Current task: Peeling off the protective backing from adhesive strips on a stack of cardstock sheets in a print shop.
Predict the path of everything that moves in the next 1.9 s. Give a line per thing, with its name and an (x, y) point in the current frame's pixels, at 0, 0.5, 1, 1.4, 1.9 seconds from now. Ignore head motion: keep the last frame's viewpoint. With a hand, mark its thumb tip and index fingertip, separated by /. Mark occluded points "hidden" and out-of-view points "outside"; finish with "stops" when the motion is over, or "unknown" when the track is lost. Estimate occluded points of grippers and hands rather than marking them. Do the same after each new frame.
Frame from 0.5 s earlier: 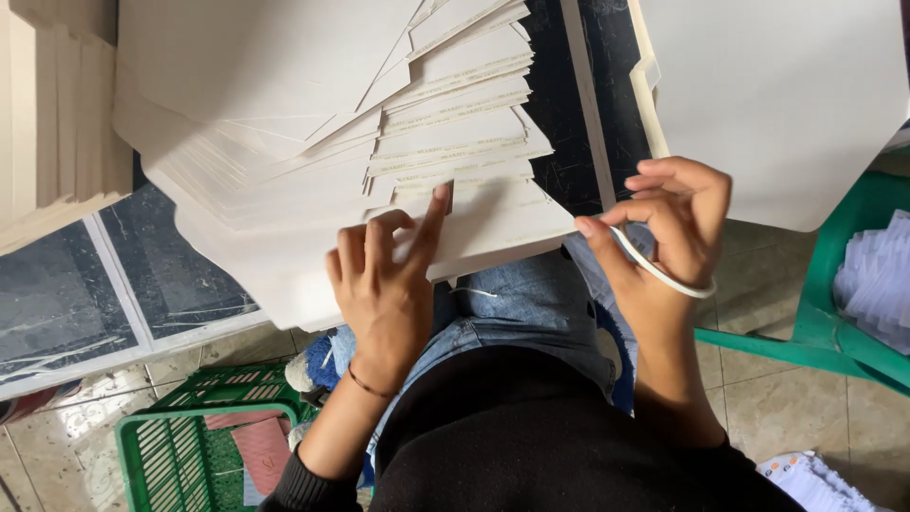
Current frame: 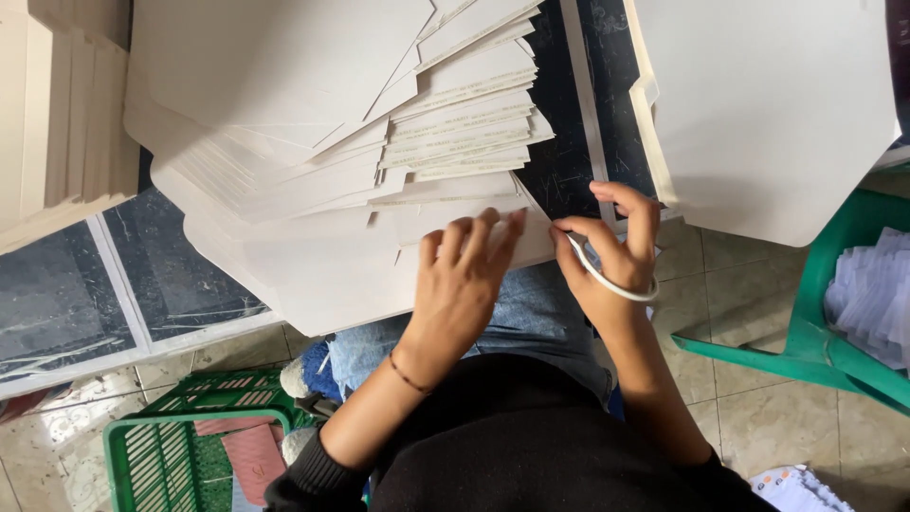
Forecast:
thin white tape loop: (609, 279) (549, 300) (537, 308) (638, 265) (657, 273)
small dark blade: (433, 205) (414, 204) (409, 212) (476, 212) (437, 184)
left hand: (485, 254)/(518, 218) (420, 269)/(408, 200) (427, 279)/(401, 206) (476, 268)/(473, 207) (375, 230)/(426, 179)
right hand: (556, 223)/(563, 226) (480, 272)/(486, 268) (471, 267)/(482, 262) (566, 239)/(586, 241) (583, 215)/(605, 228)

